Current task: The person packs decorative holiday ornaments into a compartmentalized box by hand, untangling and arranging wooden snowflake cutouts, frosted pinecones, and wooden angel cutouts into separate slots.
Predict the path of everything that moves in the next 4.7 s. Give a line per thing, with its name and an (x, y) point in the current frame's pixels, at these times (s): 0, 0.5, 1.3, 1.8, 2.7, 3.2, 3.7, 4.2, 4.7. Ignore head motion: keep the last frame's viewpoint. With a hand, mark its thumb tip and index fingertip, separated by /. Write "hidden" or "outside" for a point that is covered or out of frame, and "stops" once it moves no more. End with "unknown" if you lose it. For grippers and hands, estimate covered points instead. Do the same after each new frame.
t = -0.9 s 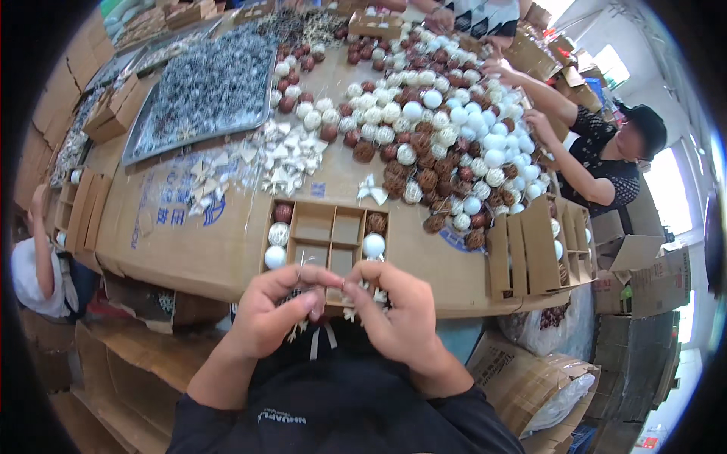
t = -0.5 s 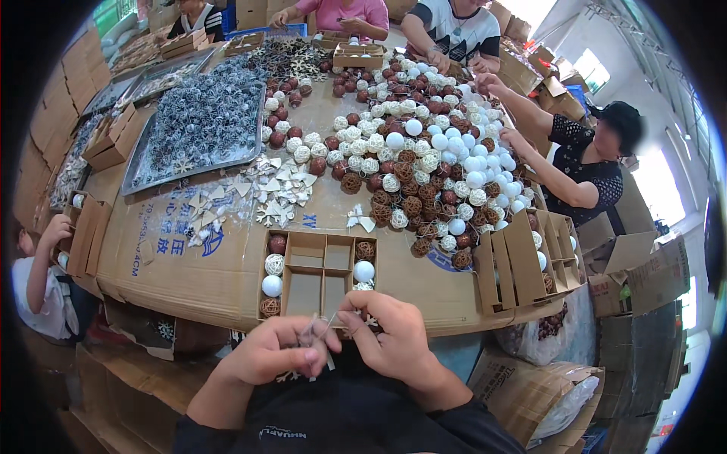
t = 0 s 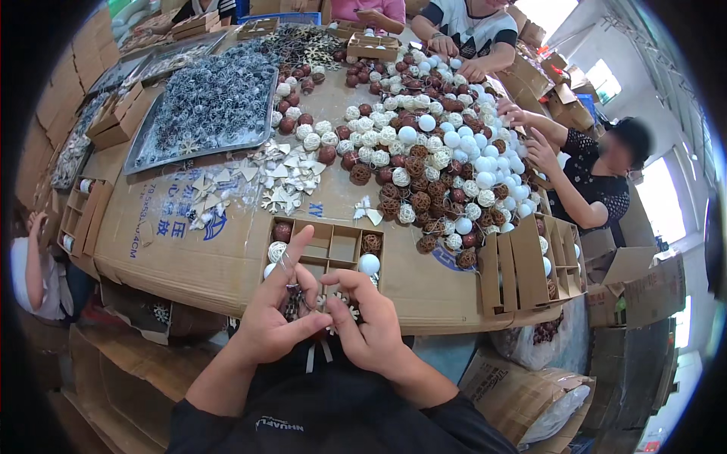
bunch of wooden snowflake and pinecone ornaments: (312, 304) (283, 289) (319, 327) (313, 340) (317, 325) (310, 295) (311, 293) (296, 288) (314, 244)
left hand: (324, 316)/(299, 228) (297, 297)/(276, 216) (316, 340)/(347, 328) (309, 359)/(354, 324) (322, 334)/(342, 318) (307, 296)/(325, 282) (290, 269)/(312, 277) (284, 289)/(290, 272) (342, 325)/(336, 296)
right hand: (332, 303)/(329, 285) (350, 285)/(346, 279) (354, 283)/(353, 286) (341, 293)/(338, 296) (383, 286)/(375, 307) (330, 319)/(329, 311) (313, 317)/(324, 296) (312, 304)/(316, 281) (320, 235)/(327, 233)

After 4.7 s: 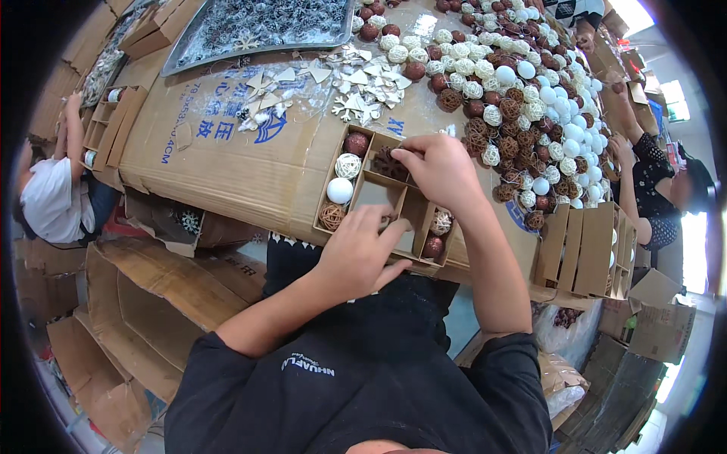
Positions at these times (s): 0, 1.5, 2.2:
bunch of wooden snowflake and pinecone ornaments: (390, 162) (374, 161) (382, 163)
left hand: (403, 259)/(406, 225) (394, 259)/(401, 232) (259, 171)/(244, 141)
right hand: (398, 154)/(405, 153) (385, 167)/(387, 155) (355, 297)/(356, 280)

